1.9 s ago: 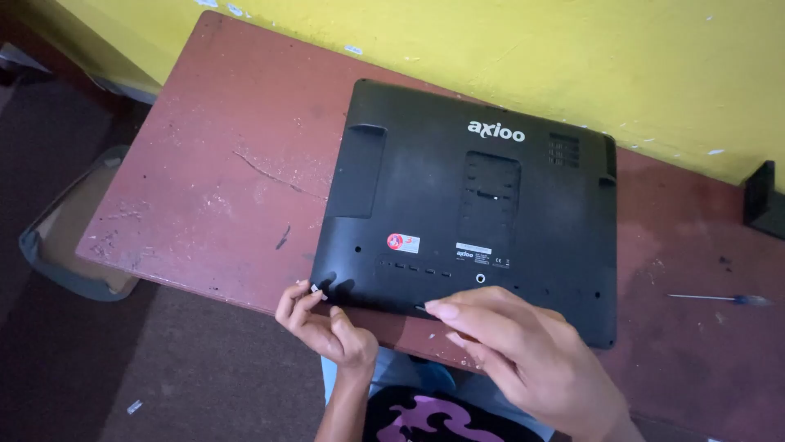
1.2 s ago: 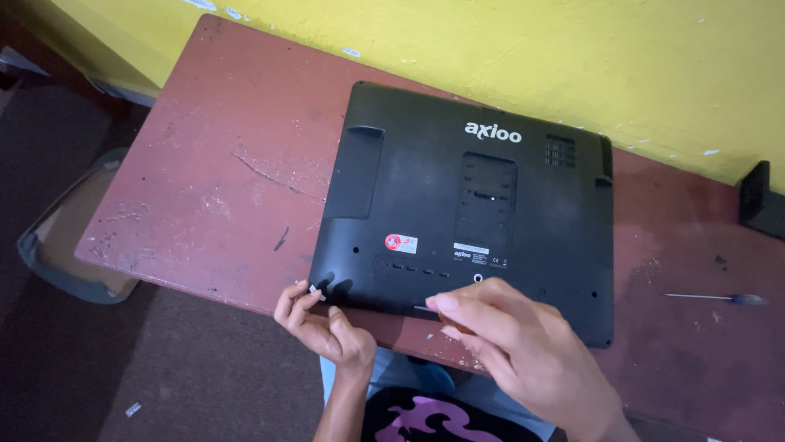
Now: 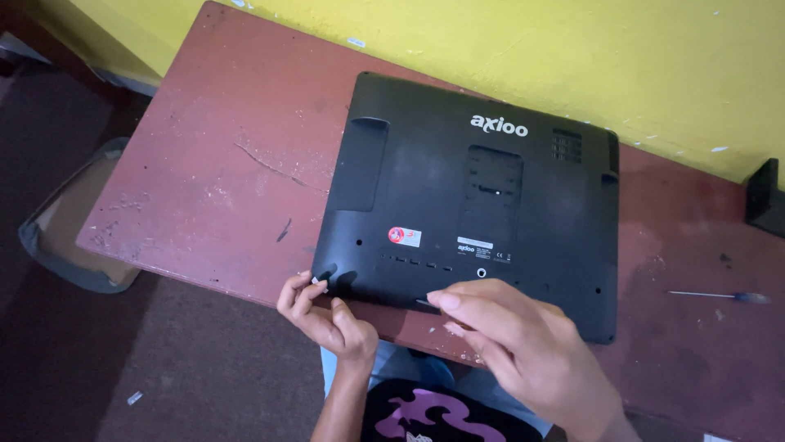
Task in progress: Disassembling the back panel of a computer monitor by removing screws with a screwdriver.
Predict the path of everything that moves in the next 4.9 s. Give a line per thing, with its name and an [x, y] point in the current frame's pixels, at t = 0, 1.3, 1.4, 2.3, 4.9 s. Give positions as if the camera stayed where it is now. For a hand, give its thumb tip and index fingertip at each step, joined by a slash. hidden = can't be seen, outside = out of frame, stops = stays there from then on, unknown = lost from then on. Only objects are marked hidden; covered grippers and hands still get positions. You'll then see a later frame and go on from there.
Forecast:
orange-handled screwdriver: [446, 312] [465, 311] [463, 310] [447, 325] outside
right hand: [466, 324]/[439, 300] [437, 327]/[461, 315] [429, 323]/[456, 312] [420, 324]/[446, 306] outside

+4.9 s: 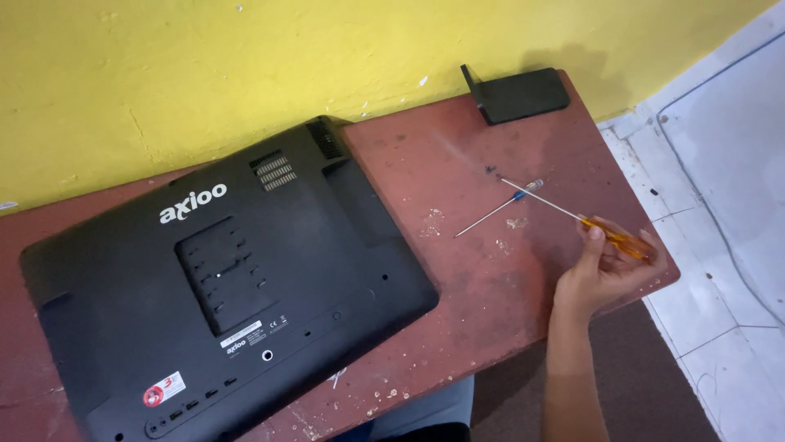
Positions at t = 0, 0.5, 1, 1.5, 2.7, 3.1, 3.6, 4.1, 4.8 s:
orange-handled screwdriver: [591, 225] [589, 224] [593, 223] [558, 266] [506, 327] [507, 328] [503, 330] [487, 330] [256, 359]
tiny black screw: [498, 177] [497, 176] [499, 172] hidden [363, 351] [359, 351] [355, 361] [360, 349] outside
right hand: [600, 228]/[641, 234] [598, 226]/[637, 231] [602, 226]/[643, 235] [578, 273]/[609, 271] [530, 332]/[547, 310] [529, 336]/[550, 311] [524, 330]/[539, 316] [514, 328]/[527, 313] [260, 344]/[244, 300]

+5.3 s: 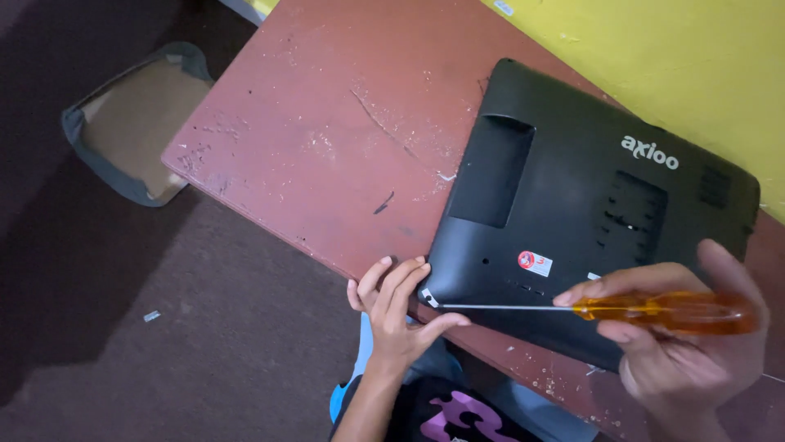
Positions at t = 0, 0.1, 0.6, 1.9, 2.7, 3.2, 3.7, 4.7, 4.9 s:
orange-handled screwdriver: [613, 309] [598, 310] [562, 315] [544, 340] [504, 319] [494, 334] [494, 340] [511, 330] [505, 326]
tiny black screw: [440, 306] [434, 304] [426, 299] [428, 301] hidden hidden hidden hidden hidden
right hand: [613, 322]/[709, 248] [594, 327]/[687, 250] [554, 341]/[627, 270] [514, 366]/[577, 297] [499, 341]/[519, 306] [472, 340]/[512, 324] [481, 342]/[502, 329] [509, 341]/[503, 302] [482, 337]/[483, 312]

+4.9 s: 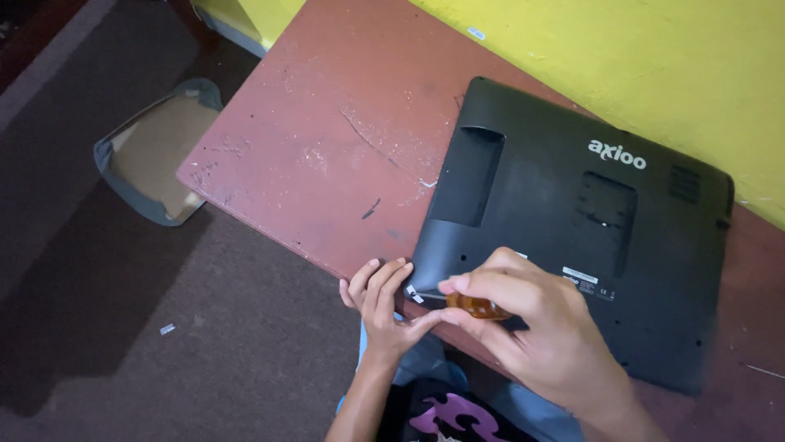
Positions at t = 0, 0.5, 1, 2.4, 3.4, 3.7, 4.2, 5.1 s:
right hand: [448, 314]/[448, 291] [451, 313]/[427, 285] [444, 319]/[473, 292] [427, 323]/[446, 293] [463, 319]/[452, 280] [439, 311]/[454, 280] [441, 317]/[448, 292] [451, 316]/[447, 286]

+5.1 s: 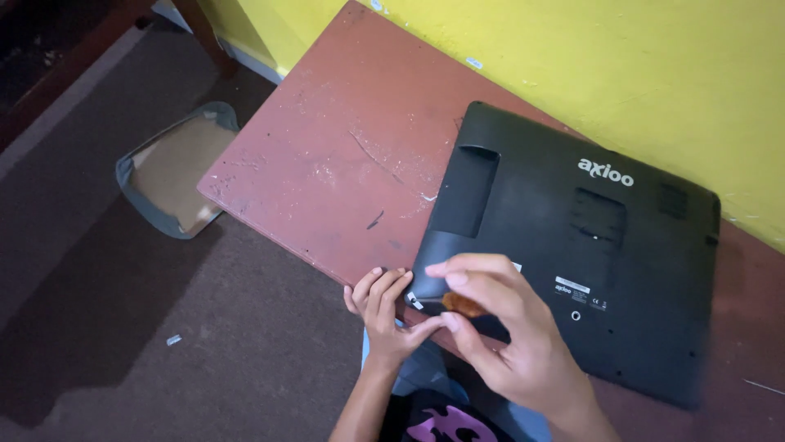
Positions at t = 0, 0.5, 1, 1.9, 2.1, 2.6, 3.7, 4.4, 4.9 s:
orange-handled screwdriver: [457, 303] [457, 314] [452, 317] [464, 318] [460, 317] [457, 323] hidden [424, 331] [416, 333]
left hand: [447, 319]/[409, 278] [444, 322]/[409, 278] [440, 314]/[409, 278] [449, 321]/[410, 279] [445, 319]/[409, 280] [448, 320]/[409, 279] [406, 307]/[402, 283] [373, 300]/[377, 275] [355, 291]/[367, 272]
right hand: [453, 313]/[449, 283] [438, 326]/[439, 299] [436, 326]/[439, 300] [459, 325]/[444, 294] [443, 327]/[435, 305] [458, 330]/[435, 305] [456, 333]/[435, 315] [407, 298]/[415, 276] [468, 337]/[451, 323]

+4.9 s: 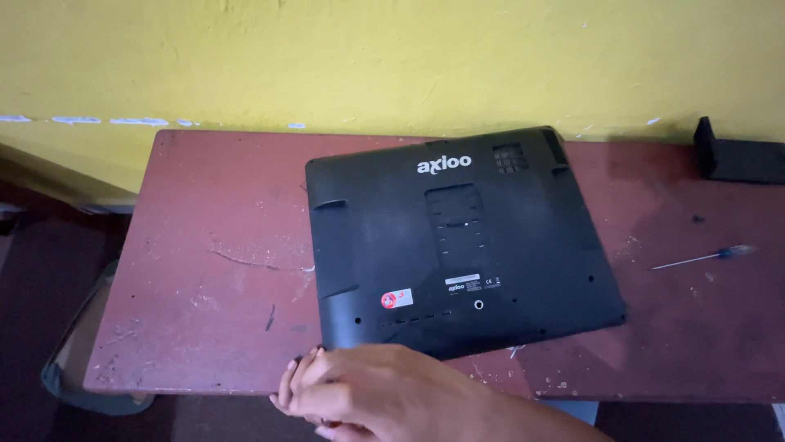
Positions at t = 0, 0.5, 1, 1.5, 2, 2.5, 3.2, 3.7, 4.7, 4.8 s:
orange-handled screwdriver: [328, 413] [326, 417] [319, 412] [311, 407] [320, 400] hidden hidden [310, 405] [330, 404] [339, 399]
left hand: [299, 378]/[304, 352] [315, 371]/[321, 348] [331, 385]/[316, 352] [310, 370]/[321, 353] [317, 377]/[323, 350] [314, 380]/[319, 347] [356, 370]/[320, 352] [349, 368]/[320, 350] [349, 373]/[331, 346] [342, 362]/[333, 349]
right hand: [320, 424]/[301, 419] [314, 383]/[307, 364] [304, 388]/[297, 361] [311, 396]/[255, 418] [300, 414]/[296, 367] [321, 421]/[277, 420] [319, 400]/[288, 376] [301, 416]/[307, 398] [313, 411]/[322, 386] [327, 410]/[334, 385]

